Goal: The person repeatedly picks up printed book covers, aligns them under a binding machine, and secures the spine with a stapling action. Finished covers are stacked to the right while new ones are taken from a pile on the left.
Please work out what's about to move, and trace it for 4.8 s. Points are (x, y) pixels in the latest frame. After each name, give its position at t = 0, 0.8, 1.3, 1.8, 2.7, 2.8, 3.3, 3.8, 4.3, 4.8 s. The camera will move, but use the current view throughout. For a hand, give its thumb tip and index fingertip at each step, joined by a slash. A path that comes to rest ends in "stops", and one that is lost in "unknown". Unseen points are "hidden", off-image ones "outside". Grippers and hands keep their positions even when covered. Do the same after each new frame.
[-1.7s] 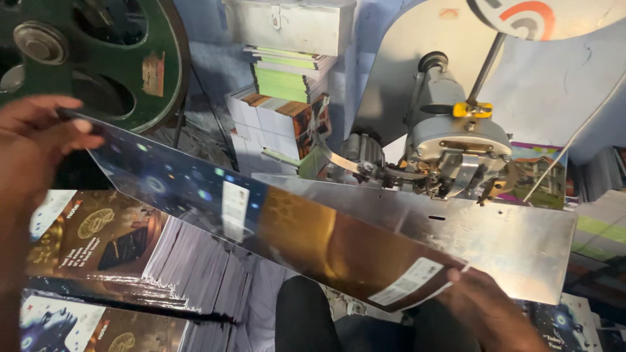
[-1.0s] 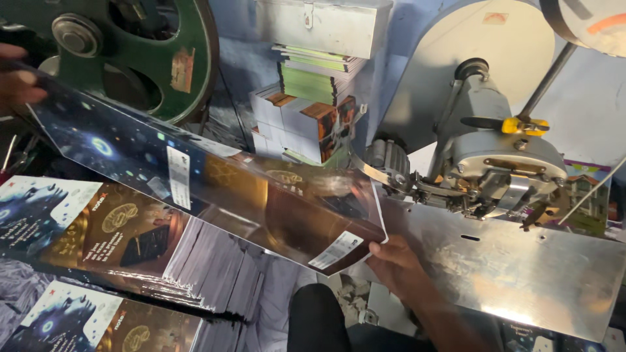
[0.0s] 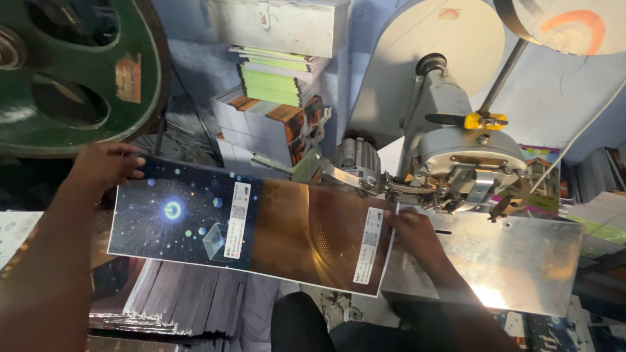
blue and brown printed book cover with pages: (256, 225) (300, 236) (310, 239) (322, 239) (327, 242) (329, 243) (353, 244) (368, 246) (388, 249) (405, 251)
left hand: (141, 163)/(139, 153) (196, 189)/(196, 181) (208, 190)/(205, 180) (219, 189)/(216, 181) (220, 194)/(218, 184) (224, 193)/(221, 182) (248, 195)/(241, 181) (261, 197)/(253, 182) (279, 199)/(271, 186) (295, 202)/(287, 188)
right hand: (389, 214)/(389, 219) (428, 218)/(427, 226) (441, 222)/(441, 232) (453, 225)/(468, 209) (457, 231)/(460, 208) (460, 232)/(463, 209) (486, 234)/(492, 212) (504, 235)/(506, 211) (525, 237)/(528, 215) (547, 238)/(550, 217)

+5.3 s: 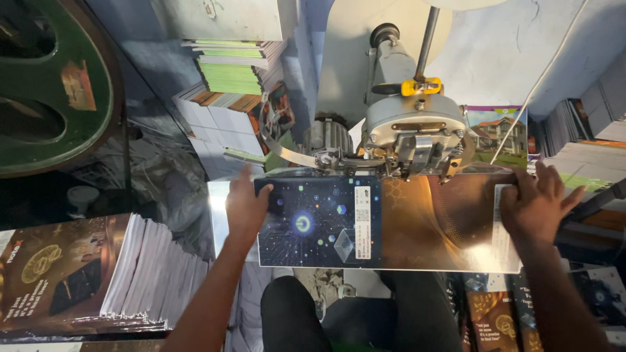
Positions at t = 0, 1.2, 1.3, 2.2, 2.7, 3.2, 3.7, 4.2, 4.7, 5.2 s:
blue and brown printed book cover with pages: (381, 223) (426, 223) (426, 222) (473, 225) (479, 226) (497, 227) (516, 225) (518, 225) (519, 227) (527, 233)
left hand: (270, 187)/(248, 167) (308, 201)/(307, 187) (308, 202)/(307, 187) (350, 216)/(349, 189) (354, 218)/(352, 189) (370, 220)/(370, 189) (381, 227)/(380, 195) (384, 228)/(384, 195) stops
right hand: (511, 187)/(516, 176) (432, 193)/(442, 183) (432, 192)/(442, 185) (429, 193)/(440, 184) (433, 192)/(447, 183) (411, 202)/(418, 177) (428, 199)/(437, 179) (431, 199)/(441, 186) (451, 208)/(453, 184) (512, 223)/(497, 172)

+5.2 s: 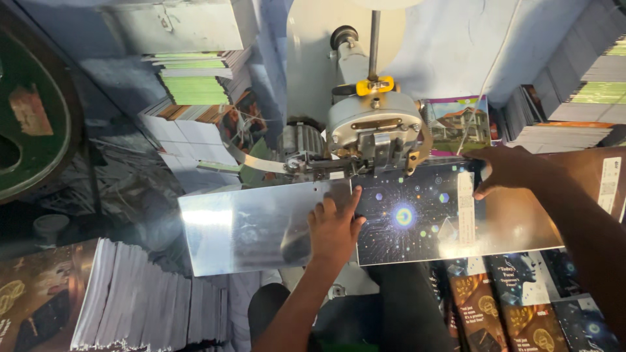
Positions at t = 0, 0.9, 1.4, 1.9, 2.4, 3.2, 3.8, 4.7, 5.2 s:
blue and brown printed book cover with pages: (489, 207) (570, 242) (617, 286) (591, 274) (477, 278) stops
blue and brown printed book cover with pages: (14, 305) (14, 305) (14, 305) (14, 305) (14, 305) (14, 305) (14, 305) (14, 305) outside
left hand: (363, 221)/(359, 189) (363, 228)/(355, 190) (355, 222)/(355, 192) (353, 227)/(352, 194) (361, 224)/(355, 190) (311, 231)/(310, 207) (199, 246)/(184, 220) (96, 312)/(67, 295) (88, 320)/(73, 304)
right hand: (481, 200)/(464, 153) (570, 231)/(573, 198) outside (557, 269)/(565, 242) (502, 233)/(510, 214) (364, 207)/(359, 188) (346, 208)/(344, 184) (345, 209)/(343, 184) (325, 230)/(328, 202)

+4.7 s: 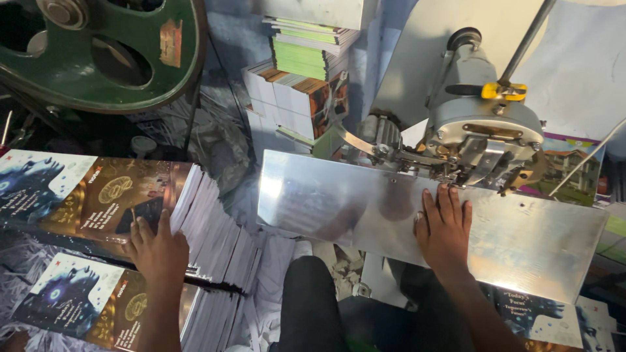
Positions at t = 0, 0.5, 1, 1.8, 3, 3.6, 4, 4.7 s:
blue and brown printed book cover with pages: (78, 196) (86, 199) (106, 206) (163, 224) (252, 224) (288, 236) (346, 261) (359, 279)
left hand: (177, 233)/(162, 211) (172, 237)/(166, 220) (191, 250)/(183, 236) (261, 286)/(254, 262) (271, 194)/(281, 176) (306, 204)/(314, 187) (344, 232)/(349, 219) (359, 252)/(369, 240)
right hand: (420, 216)/(427, 192) (394, 230)/(407, 204) (291, 254)/(294, 230) (265, 238)/(259, 229) (369, 239)/(356, 224) (407, 248)/(397, 228) (457, 266)/(445, 257) (475, 299)/(485, 273)

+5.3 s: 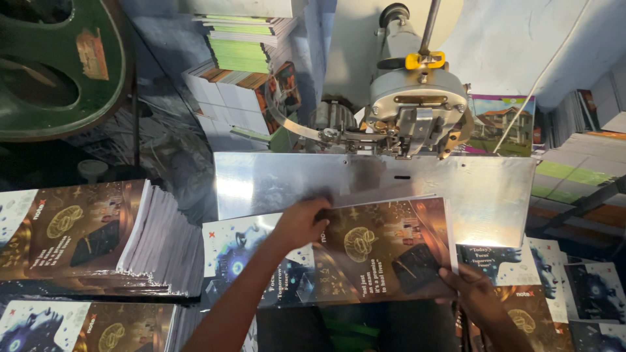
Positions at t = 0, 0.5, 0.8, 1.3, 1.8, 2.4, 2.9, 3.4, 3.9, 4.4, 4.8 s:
blue and brown printed book cover with pages: (318, 256) (323, 261) (323, 260) (322, 258) (314, 228) (299, 220) (264, 208) (196, 214) (116, 183) (157, 159) (200, 175)
left hand: (325, 224)/(325, 210) (248, 233)/(232, 236) (227, 238)/(222, 237) (214, 289)/(212, 289) (158, 241)/(160, 226) (129, 235)/(128, 219) (80, 176)/(76, 163) outside outside outside (64, 116)/(61, 107)
right hand: (445, 272)/(436, 269) (459, 268)/(448, 264) (458, 267)/(446, 260) (455, 260)/(445, 257) (455, 237)/(451, 233) (465, 228)/(457, 227) (450, 221)/(431, 237) (389, 242)/(391, 253) (308, 207)/(293, 198) (307, 168)/(295, 160) (326, 165)/(322, 165)

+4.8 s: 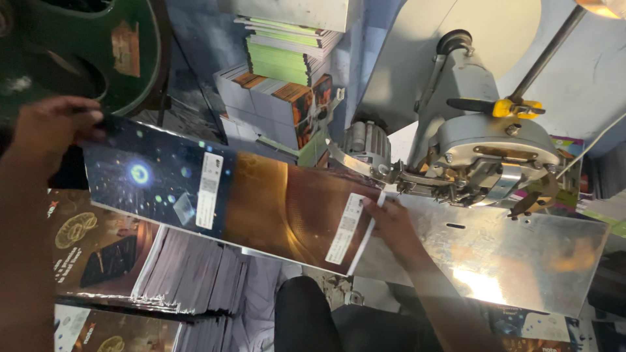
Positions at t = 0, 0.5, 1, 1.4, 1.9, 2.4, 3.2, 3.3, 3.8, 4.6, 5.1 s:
blue and brown printed book cover with pages: (230, 198) (257, 210) (294, 220) (309, 224) (323, 228) (331, 229) (335, 230) (336, 230) (359, 236) (379, 241) (397, 244)
left hand: (97, 118)/(95, 108) (149, 139)/(150, 130) (195, 159)/(197, 150) (210, 165)/(211, 157) (223, 169)/(223, 161) (228, 168)/(230, 162) (231, 172)/(231, 164) (233, 173)/(232, 165) (254, 178)/(251, 167) (271, 183)/(266, 173) (287, 186)/(282, 174)
right hand: (368, 204)/(361, 201) (393, 204)/(394, 210) (426, 214)/(428, 224) (442, 218)/(442, 222) (457, 222)/(469, 240) (466, 230)/(480, 204) (469, 232)/(485, 204) (470, 233)/(486, 204) (496, 238)/(514, 212) (520, 241)/(536, 213) (540, 248)/(558, 217)

